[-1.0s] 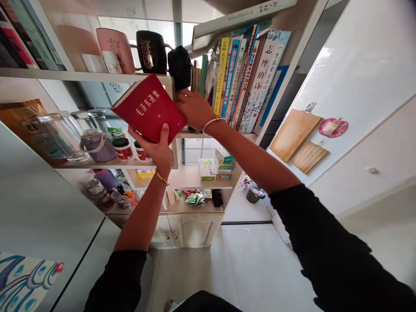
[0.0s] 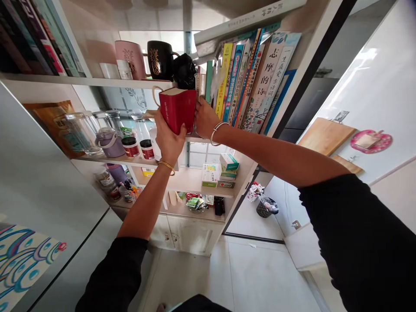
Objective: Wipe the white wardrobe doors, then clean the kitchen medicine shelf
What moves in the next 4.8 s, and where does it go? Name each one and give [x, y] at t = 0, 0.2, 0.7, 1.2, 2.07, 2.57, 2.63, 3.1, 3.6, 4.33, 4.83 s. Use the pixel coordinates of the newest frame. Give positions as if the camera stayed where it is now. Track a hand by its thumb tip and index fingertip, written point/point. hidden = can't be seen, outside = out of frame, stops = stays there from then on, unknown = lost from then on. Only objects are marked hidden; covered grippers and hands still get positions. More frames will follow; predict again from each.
left hand: [185, 125]/[162, 106] [188, 124]/[165, 104] [190, 126]/[164, 107] [193, 119]/[178, 103] [166, 131]/[170, 125] unknown
right hand: [190, 125]/[189, 118] [191, 128]/[196, 121] [191, 113]/[194, 119] [190, 117]/[195, 119] [184, 123]/[188, 125] [179, 136]/[183, 141] [181, 138]/[185, 144] [186, 210]/[186, 213] outside outside outside

